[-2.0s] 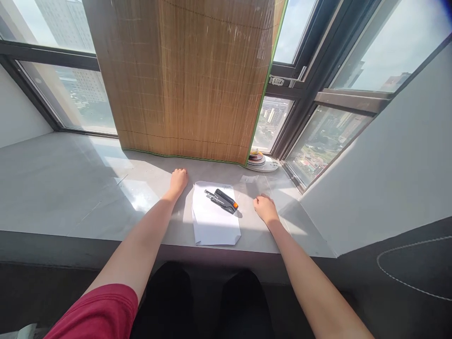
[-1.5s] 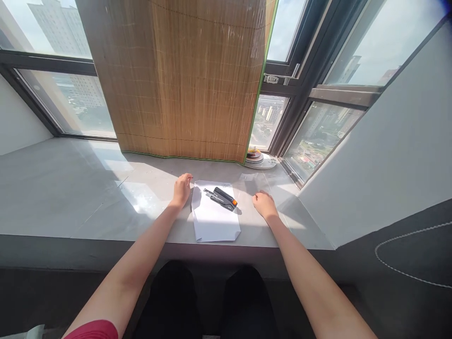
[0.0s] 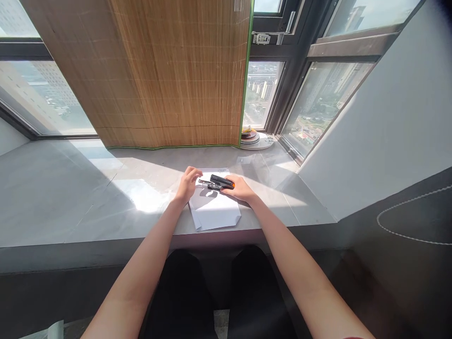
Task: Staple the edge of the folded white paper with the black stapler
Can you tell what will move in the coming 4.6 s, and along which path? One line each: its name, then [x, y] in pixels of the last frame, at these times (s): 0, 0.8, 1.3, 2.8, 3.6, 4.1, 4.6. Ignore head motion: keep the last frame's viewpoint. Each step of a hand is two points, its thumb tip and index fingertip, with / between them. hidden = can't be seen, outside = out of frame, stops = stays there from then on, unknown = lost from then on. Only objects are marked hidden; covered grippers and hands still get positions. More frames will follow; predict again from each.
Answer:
black stapler: [220, 184] [221, 184] [221, 183] [219, 193] [244, 171] [246, 175] [240, 169]
left hand: [197, 176]/[202, 178] [206, 181]/[207, 177] [207, 183]/[208, 180] [212, 201]/[211, 185] [219, 172]/[219, 171] [220, 170]/[222, 168] [228, 176]/[230, 173]
right hand: [222, 191]/[221, 186] [223, 190]/[222, 187] [223, 191]/[222, 187] [220, 200]/[217, 193] [246, 175]/[245, 168] [242, 175]/[234, 168] [239, 170]/[229, 161]

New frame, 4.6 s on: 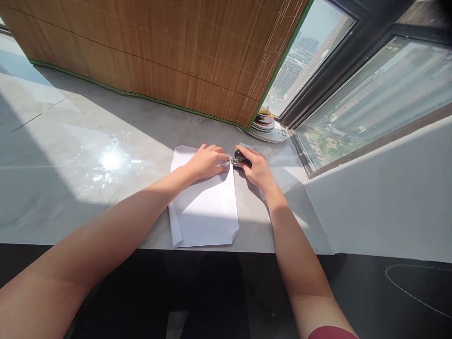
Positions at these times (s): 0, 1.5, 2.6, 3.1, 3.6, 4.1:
black stapler: [241, 160] [236, 161] [235, 161] [235, 160] [248, 155] [250, 150]
left hand: [226, 167]/[228, 164] [227, 168]/[228, 168] [225, 167]/[228, 167] [225, 168]/[227, 167] [225, 168]/[230, 167] [221, 154]/[229, 156]
right hand: [242, 164]/[233, 147] [236, 159]/[228, 151] [236, 161]/[226, 156] [236, 160]/[228, 155] [247, 153]/[246, 143] [245, 150]/[248, 145]

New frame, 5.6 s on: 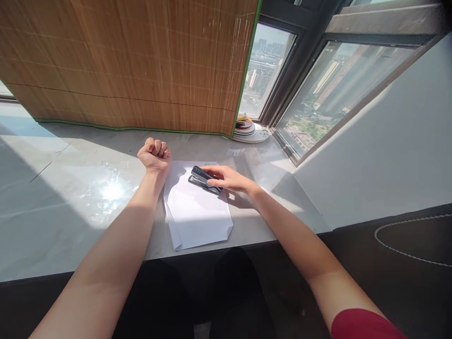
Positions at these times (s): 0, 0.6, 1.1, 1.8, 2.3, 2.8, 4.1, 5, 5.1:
black stapler: [206, 180] [247, 179] [247, 179] [247, 181] [190, 179] [149, 182] [148, 181] [202, 181] [202, 180]
folded white paper: [198, 204] [241, 199] [241, 199] [242, 199] [179, 201] [133, 207] [134, 206] [194, 203] [194, 202]
left hand: [157, 143]/[150, 153] [159, 143]/[151, 152] [163, 145]/[153, 152] [85, 193]/[70, 193] [87, 193]/[70, 189] [84, 194]/[68, 190] [116, 196]/[109, 182] [199, 202]/[183, 184] [201, 200]/[185, 184]
right hand: [208, 185]/[198, 171] [270, 155]/[266, 165] [264, 166]/[262, 171] [236, 161]/[232, 152] [173, 162]/[173, 151] [132, 160]/[133, 149] [268, 171]/[276, 177] stops

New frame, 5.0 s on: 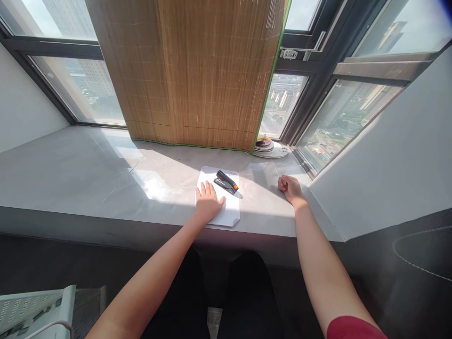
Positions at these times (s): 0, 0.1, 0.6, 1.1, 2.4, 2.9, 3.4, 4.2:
left hand: [223, 197]/[212, 183] [225, 196]/[214, 183] [185, 180]/[179, 173] [185, 180]/[179, 173] [186, 180]/[180, 174] [186, 180]/[181, 174] [186, 181]/[189, 179] [202, 186]/[205, 182]
right hand: [280, 180]/[288, 185] [279, 180]/[287, 185] [269, 182]/[278, 187] [222, 186]/[224, 176] [223, 185]/[219, 179] [222, 184]/[218, 179] [222, 187]/[221, 178] [235, 184]/[244, 181]

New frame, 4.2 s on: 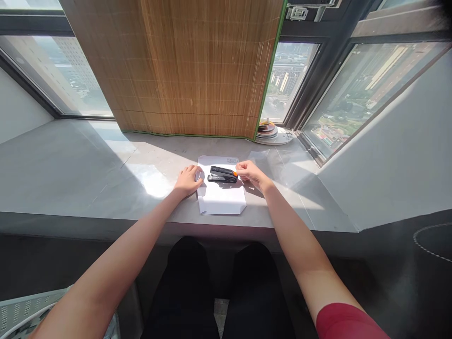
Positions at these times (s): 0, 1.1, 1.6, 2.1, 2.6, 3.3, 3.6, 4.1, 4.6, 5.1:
black stapler: [222, 175] [221, 175] [216, 168] [215, 170] stops
small strip of staples: hidden hidden hidden hidden [186, 158] [211, 175] [258, 145] [257, 155] stops
left hand: [200, 179]/[203, 174] [200, 179]/[202, 171] [192, 162]/[202, 162] [201, 169]/[204, 167] [187, 159]/[188, 161] [212, 175]/[210, 178] [197, 162]/[200, 169] [201, 165]/[201, 171] [183, 157]/[182, 152] [187, 154]/[190, 153]
right hand: [236, 176]/[245, 171] [224, 178]/[221, 173] [224, 174]/[217, 171] [220, 176]/[213, 175] [222, 178]/[220, 173] [215, 181]/[210, 181] [258, 148]/[255, 150] [259, 160]/[257, 157] [249, 158]/[256, 165] [246, 154]/[252, 164]

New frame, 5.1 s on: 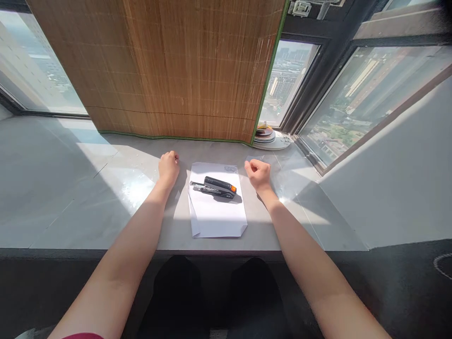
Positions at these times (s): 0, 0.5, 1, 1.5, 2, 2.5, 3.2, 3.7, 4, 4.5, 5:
black stapler: [218, 188] [221, 176] [225, 174] [225, 176] [230, 170] [225, 179] [234, 172] [254, 161] [247, 168] [240, 173] [230, 171]
left hand: [177, 161]/[181, 159] [204, 157]/[204, 156] [214, 174]/[214, 174] [213, 172]/[213, 174] [209, 170]/[211, 171] [216, 177]/[217, 167] [205, 160]/[206, 166] [208, 171]/[210, 166] [204, 165]/[208, 163] [205, 165]/[208, 162] [228, 187]/[235, 178]
right hand: [245, 162]/[252, 174] [224, 181]/[221, 177] [226, 177]/[226, 175] [226, 178]/[226, 174] [230, 172]/[230, 169] [224, 181]/[221, 175] [233, 167]/[234, 166] [255, 157]/[256, 152] [248, 162]/[248, 158] [241, 168]/[235, 161] [239, 165]/[231, 160]

